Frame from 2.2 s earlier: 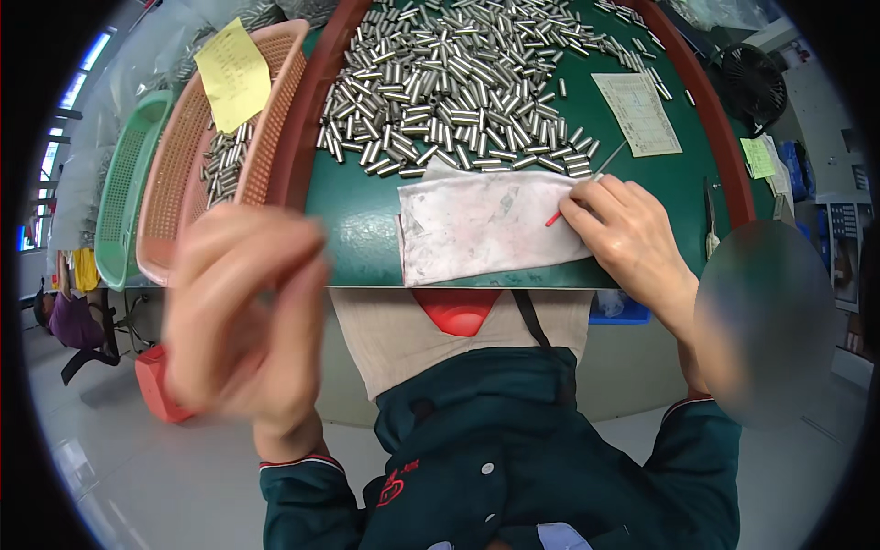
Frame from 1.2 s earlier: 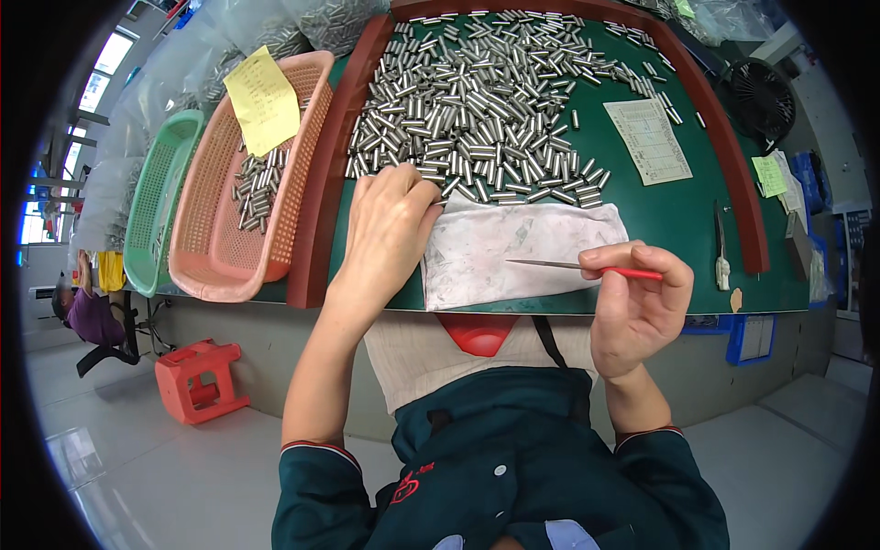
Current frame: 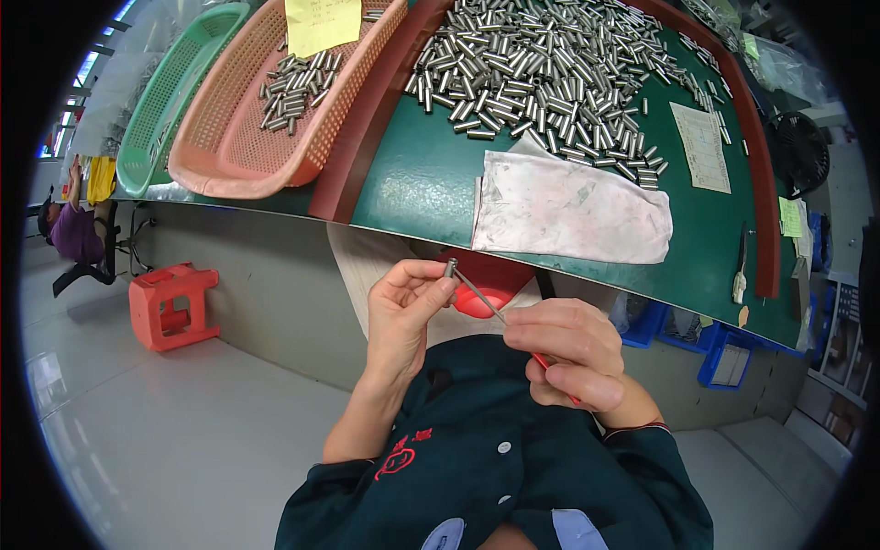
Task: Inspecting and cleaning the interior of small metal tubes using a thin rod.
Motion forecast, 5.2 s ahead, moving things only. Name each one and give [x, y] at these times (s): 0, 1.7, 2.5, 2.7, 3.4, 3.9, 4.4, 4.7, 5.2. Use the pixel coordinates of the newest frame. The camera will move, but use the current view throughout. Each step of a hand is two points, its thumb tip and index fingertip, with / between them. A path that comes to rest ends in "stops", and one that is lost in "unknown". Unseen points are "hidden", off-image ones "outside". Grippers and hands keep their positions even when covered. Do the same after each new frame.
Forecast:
thin metal rod with red handle: [512, 327] hidden [517, 397] [509, 382] [390, 352] [349, 371] [347, 334] [369, 342] [424, 316]
small metal tube: [450, 269] [406, 266] [445, 317] [448, 310] [367, 298] [321, 279] [327, 291] [347, 281] [382, 282]
left hand: [445, 283]/[440, 270] [399, 272]/[392, 261] [438, 332]/[436, 320] [443, 326]/[438, 314] [361, 311]/[358, 303] [320, 293]/[319, 283] [322, 304]/[321, 296] [342, 295]/[336, 289] [365, 292]/[379, 282]
right hand: [507, 364]/[544, 364] [492, 276]/[497, 260] [519, 427]/[547, 426] [513, 410]/[536, 408] [406, 365]/[401, 372] [368, 409]/[362, 400] [361, 365]/[359, 353] [388, 385]/[375, 374] [434, 346]/[435, 330]

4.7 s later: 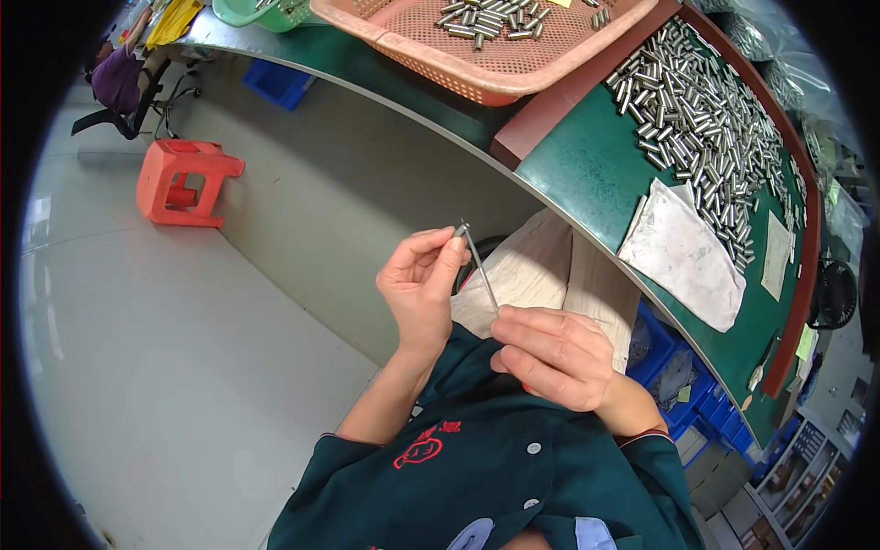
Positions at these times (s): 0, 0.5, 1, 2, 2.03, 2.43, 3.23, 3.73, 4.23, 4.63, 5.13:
thin metal rod with red handle: [496, 311] [573, 308] [573, 299] [570, 295] [569, 295] [570, 302] [570, 283] [574, 288] [575, 286] [571, 291] [578, 283]
small metal tube: [461, 231] [491, 248] [501, 246] [477, 231] [477, 233] [488, 240] [467, 231] [471, 234] [473, 250] stops
left hand: [451, 244]/[446, 234] [472, 251]/[488, 247] [486, 250]/[496, 243] [463, 237]/[474, 229] [463, 238]/[475, 230] [474, 246]/[480, 236] [454, 239]/[461, 230] [455, 241]/[466, 234] [457, 244]/[470, 239] [450, 234]/[472, 253] [450, 232]/[471, 257]
right hand: [492, 365]/[500, 351] [562, 340]/[591, 328] [571, 324]/[589, 318] [569, 323]/[589, 312] [568, 322]/[588, 311] [564, 325]/[589, 314] [577, 299]/[592, 288] [584, 302]/[596, 294] [586, 295]/[596, 286] [579, 304]/[591, 297] [586, 297]/[600, 291]

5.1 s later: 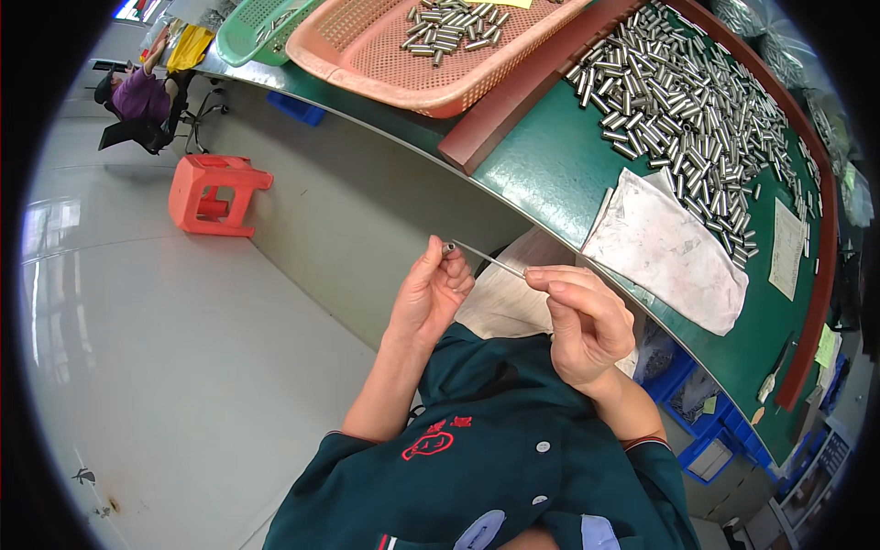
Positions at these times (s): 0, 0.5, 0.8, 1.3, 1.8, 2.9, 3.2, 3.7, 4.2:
thin metal rod with red handle: [525, 278] [520, 283] [521, 285] [516, 285] [527, 288] [697, 311] [565, 300] [507, 300] hidden
small metal tube: [448, 247] [447, 248] [445, 248] [446, 249] [444, 246] [463, 240] [438, 262] stops
left hand: [427, 236]/[447, 258] [423, 237]/[447, 254] [422, 237]/[445, 255] [425, 238]/[445, 252] [427, 240]/[445, 249] [440, 224]/[461, 240] [421, 244]/[436, 271] [420, 247]/[437, 276] [423, 249]/[435, 280]
right hand: [538, 291]/[547, 284] [530, 293]/[539, 286] [528, 299]/[537, 293] [523, 297]/[531, 288] [541, 303]/[552, 297] [738, 359]/[747, 342] [588, 314]/[597, 308] [519, 314]/[526, 306] unknown

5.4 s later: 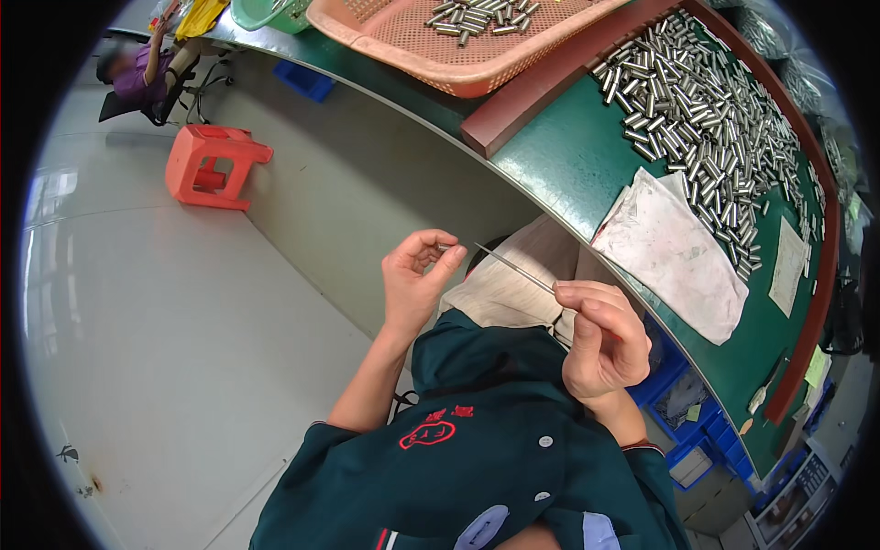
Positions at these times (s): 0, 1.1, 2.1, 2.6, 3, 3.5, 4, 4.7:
thin metal rod with red handle: [554, 291] [660, 327] [731, 331] stops
small metal tube: [447, 247] [467, 247] hidden hidden hidden hidden hidden hidden
small metal tube: [645, 151] [645, 151] [645, 155] [637, 155] [625, 134] [699, 227] [696, 225] [660, 163]
left hand: [452, 247]/[451, 240] [484, 252]/[479, 255] [632, 143]/[635, 135] [630, 154]/[637, 147] [616, 134]/[621, 129] [697, 223]/[702, 218] [697, 226]/[704, 216] [665, 158]/[669, 155]
right hand: [578, 311]/[583, 299] [694, 375]/[704, 358] [765, 356]/[763, 346] stops

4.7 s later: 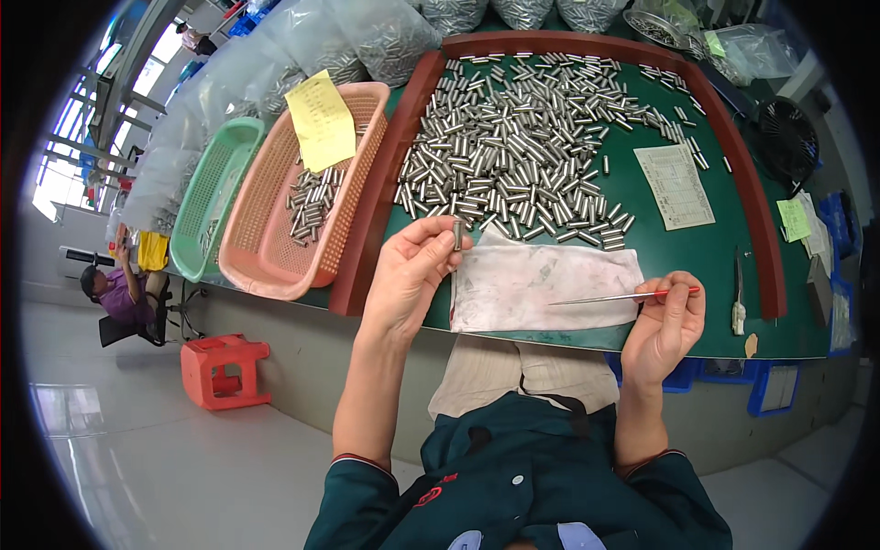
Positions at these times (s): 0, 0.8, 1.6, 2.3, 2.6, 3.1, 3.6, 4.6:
thin metal rod with red handle: [627, 296] [473, 385] [411, 390] [401, 391] [407, 390] [403, 387] [401, 388] [412, 396]
small metal tube: [458, 235] [365, 354] [371, 367] [365, 365] [361, 367] [362, 364] stops
left hand: [447, 235]/[455, 226] [364, 357]/[361, 338] [374, 368]/[367, 355] [371, 369]/[364, 360] [364, 370]/[359, 362] [355, 368]/[359, 361] [364, 370]/[367, 367] [366, 371]/[366, 362]
right hand: [677, 286]/[674, 279] [498, 405]/[512, 394] [420, 404]/[416, 396] [415, 409]/[406, 402] [423, 406]/[419, 395] [423, 399]/[419, 391] [417, 399]/[411, 393] [428, 430]/[421, 416]

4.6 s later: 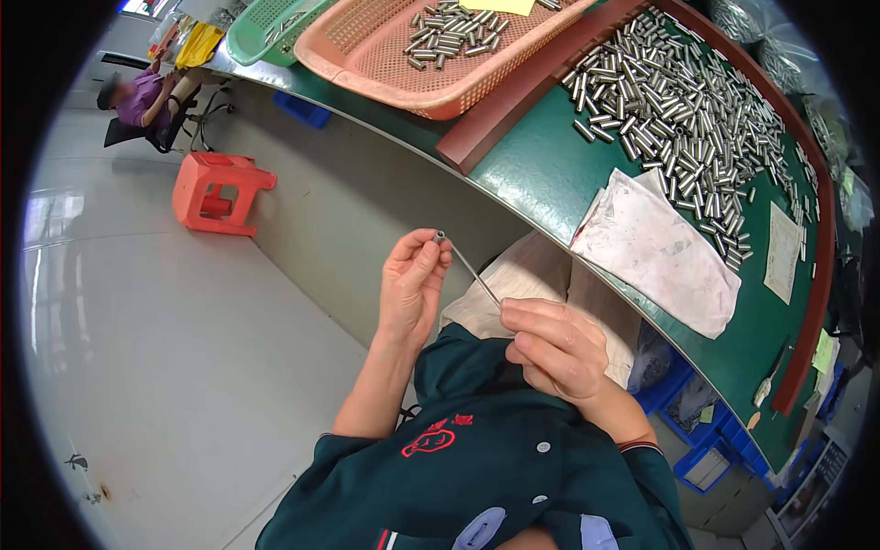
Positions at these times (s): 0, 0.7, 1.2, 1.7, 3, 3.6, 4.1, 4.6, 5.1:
thin metal rod with red handle: [500, 305] [500, 299] [508, 302] [516, 286] [517, 278] [519, 284] [518, 280] [500, 290] [487, 310]
small metal tube: [439, 236] [447, 250] [443, 247] [439, 244] [439, 261] [437, 265] [439, 265] [438, 263] [448, 263]
left hand: [424, 245]/[428, 234] [438, 259]/[438, 245] unknown
right hand: [492, 353]/[512, 337] [501, 320]/[512, 306] [509, 333]/[521, 319] [543, 309]/[553, 303] [560, 293]/[561, 285] [565, 296]/[565, 288] [563, 299]/[567, 291] [522, 309]/[530, 301] [488, 348]/[503, 336]

